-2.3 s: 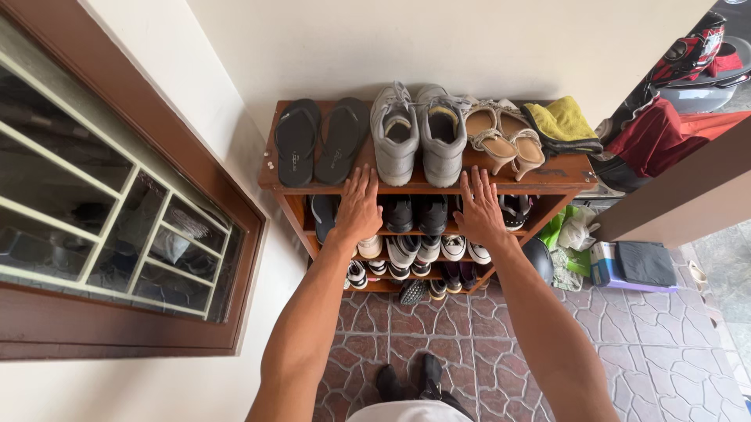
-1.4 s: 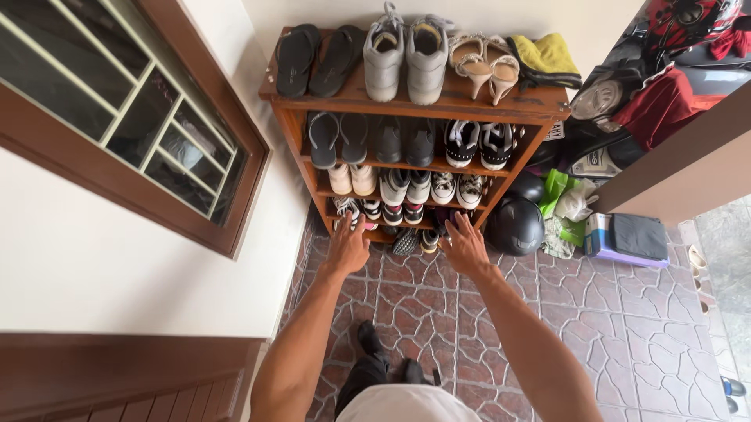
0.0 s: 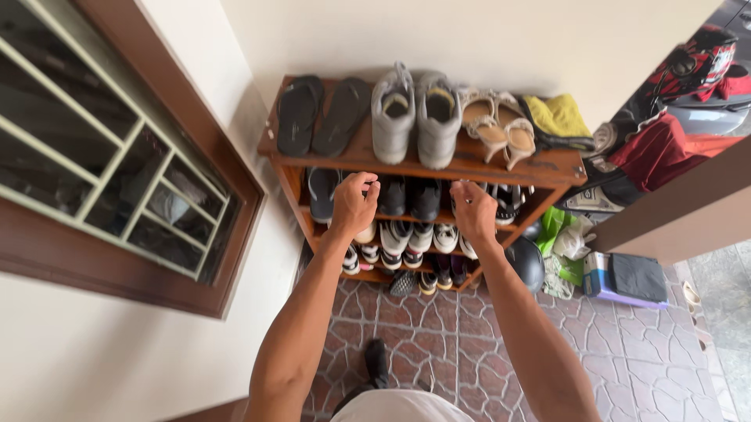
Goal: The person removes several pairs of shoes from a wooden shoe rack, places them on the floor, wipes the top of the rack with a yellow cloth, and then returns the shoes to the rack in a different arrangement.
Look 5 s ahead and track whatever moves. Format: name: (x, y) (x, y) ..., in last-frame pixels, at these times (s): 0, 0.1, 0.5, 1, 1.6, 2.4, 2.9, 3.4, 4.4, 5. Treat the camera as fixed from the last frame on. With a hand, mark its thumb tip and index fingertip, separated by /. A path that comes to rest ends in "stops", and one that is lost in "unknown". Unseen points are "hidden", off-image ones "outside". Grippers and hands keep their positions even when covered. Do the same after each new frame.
grey sneaker: (393, 115) (393, 115) (393, 115) (397, 116) (397, 116) (368, 191) (305, 309) (302, 367) (325, 406) (324, 405)
grey sneaker: (438, 118) (438, 118) (438, 118) (439, 121) (438, 122) (428, 178) (348, 276) (326, 327) (330, 379) (329, 380)
left hand: (376, 183)/(374, 178) (375, 163)/(373, 159) (375, 115)/(369, 113) (391, 115)/(384, 124) (388, 127)/(382, 130) (372, 229)/(361, 214) (323, 342)/(308, 328) (325, 389)/(301, 387) (343, 414)/(329, 418) (337, 412)/(323, 419)
right hand: (457, 184)/(457, 185) (460, 163)/(461, 168) (453, 120)/(457, 129) (449, 120)/(444, 127) (448, 136)/(445, 142) (454, 209)/(447, 187) (382, 289)/(372, 264) (360, 339)/(348, 314) (350, 375)/(338, 364) (345, 375)/(333, 365)

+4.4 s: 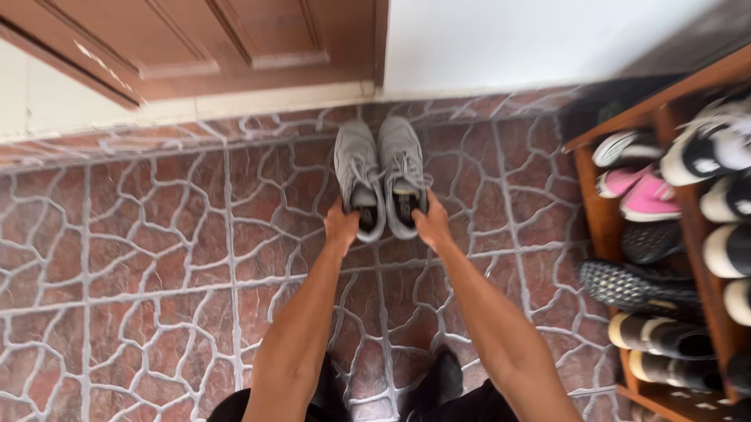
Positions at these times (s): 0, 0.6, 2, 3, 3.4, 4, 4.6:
grey sneaker: (402, 176) (398, 185) (401, 158) stops
left hand: (355, 214)/(343, 193) (355, 208)/(340, 191) (363, 168)/(351, 152) unknown

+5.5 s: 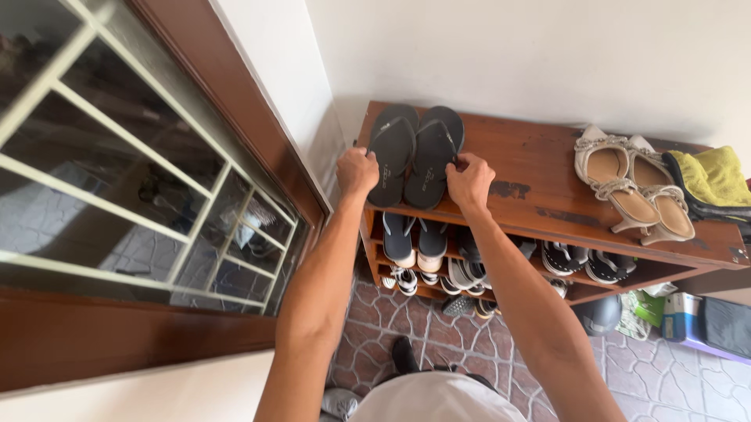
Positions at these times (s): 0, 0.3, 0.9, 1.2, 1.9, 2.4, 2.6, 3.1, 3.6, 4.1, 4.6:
black flip-flop: (391, 154) (383, 162) (369, 302) outside outside outside outside outside outside outside outside
black flip-flop: (434, 156) (428, 162) (409, 267) (393, 367) outside outside outside outside outside outside outside
left hand: (372, 152)/(366, 152) (362, 160)/(360, 160) (337, 294)/(334, 291) (340, 409)/(337, 400) outside outside outside outside outside outside outside
right hand: (450, 164)/(455, 157) (447, 165)/(450, 160) (427, 250)/(426, 240) (403, 331)/(400, 320) outside outside outside outside outside outside outside

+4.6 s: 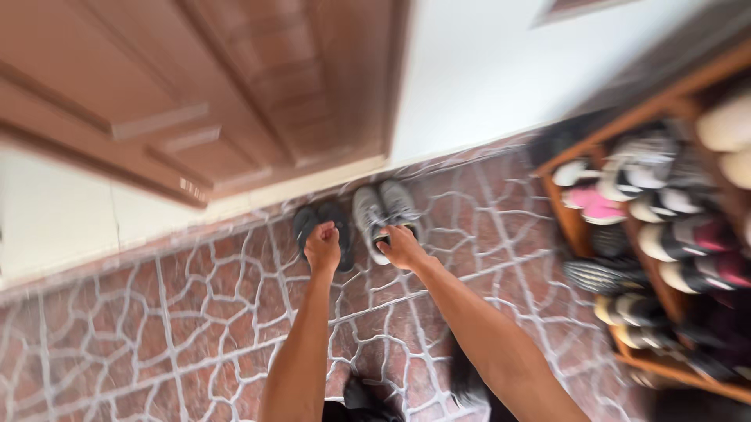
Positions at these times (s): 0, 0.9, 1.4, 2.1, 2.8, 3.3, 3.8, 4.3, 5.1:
beige heeled mule: hidden hidden hidden hidden hidden hidden hidden outside (453, 212)
beige heeled mule: hidden hidden hidden hidden hidden hidden hidden outside (485, 199)
left hand: (334, 227)/(330, 223) (540, 180)/(549, 177) outside unknown
right hand: (378, 244)/(382, 229) outside unknown

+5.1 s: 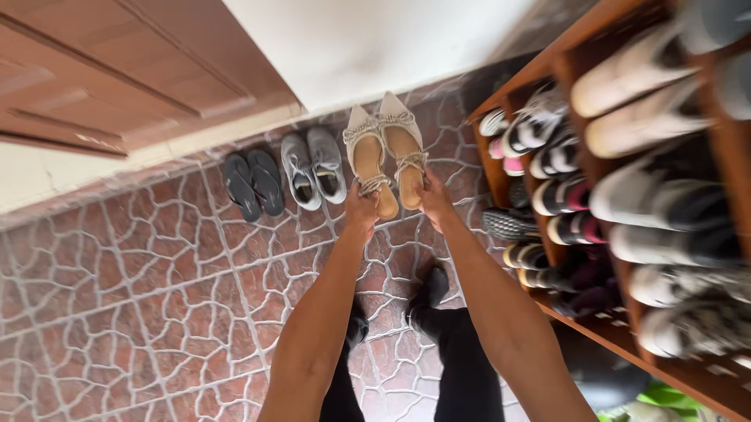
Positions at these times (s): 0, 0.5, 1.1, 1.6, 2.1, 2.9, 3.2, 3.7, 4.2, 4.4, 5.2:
beige heeled mule: (370, 161) (355, 178) (353, 174) (354, 171) (355, 164) (373, 127) stops
beige heeled mule: (404, 150) (378, 167) (375, 167) (376, 165) (378, 159) (399, 123) stops
left hand: (378, 192)/(371, 179) (359, 195)/(353, 186) (355, 189)/(345, 182) (354, 187)/(346, 181) (362, 182)/(344, 175) (375, 175)/(369, 160) (394, 200)/(390, 183) (610, 216)/(625, 192) outside outside unknown
right hand: (412, 183)/(417, 166) (385, 187)/(387, 174) (381, 185)/(384, 174) (380, 183)/(384, 171) (380, 178)/(392, 166) (431, 183)/(437, 177) (511, 206)/(510, 200) outside outside outside outside

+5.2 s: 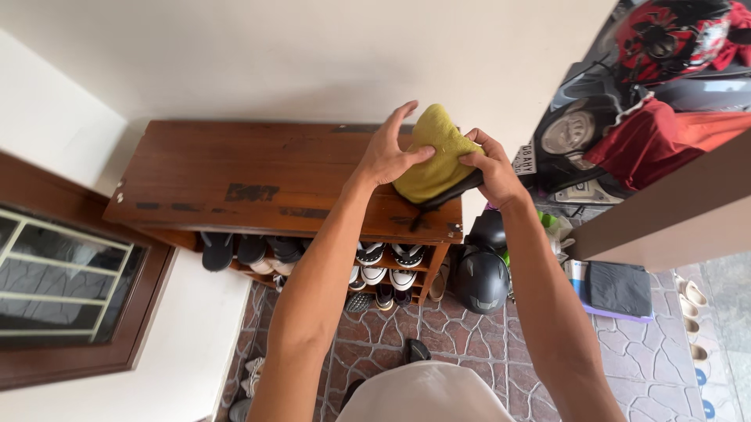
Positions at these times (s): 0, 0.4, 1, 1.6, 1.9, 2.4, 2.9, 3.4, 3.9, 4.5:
yellow cloth: (438, 158) (415, 171) (249, 197) (154, 211) (149, 199) (153, 179) (153, 187) (144, 189) (142, 195) (175, 149)
left hand: (434, 154)/(415, 106) (407, 163)/(399, 139) (257, 208)/(221, 176) (148, 202)/(134, 188) (180, 195)/(171, 169) (182, 166)/(172, 142) (177, 166)/(164, 146) (166, 167)/(150, 148) (169, 175)/(155, 154) (196, 125)/(180, 113)
right hand: (464, 157)/(464, 146) (438, 151)/(439, 141) (267, 168)/(269, 157) (176, 168)/(172, 156) (220, 153)/(223, 138) (229, 150)/(229, 137) (243, 146)/(236, 140) (248, 158)/(250, 144) (254, 162)/(261, 145) (284, 163)/(278, 153)

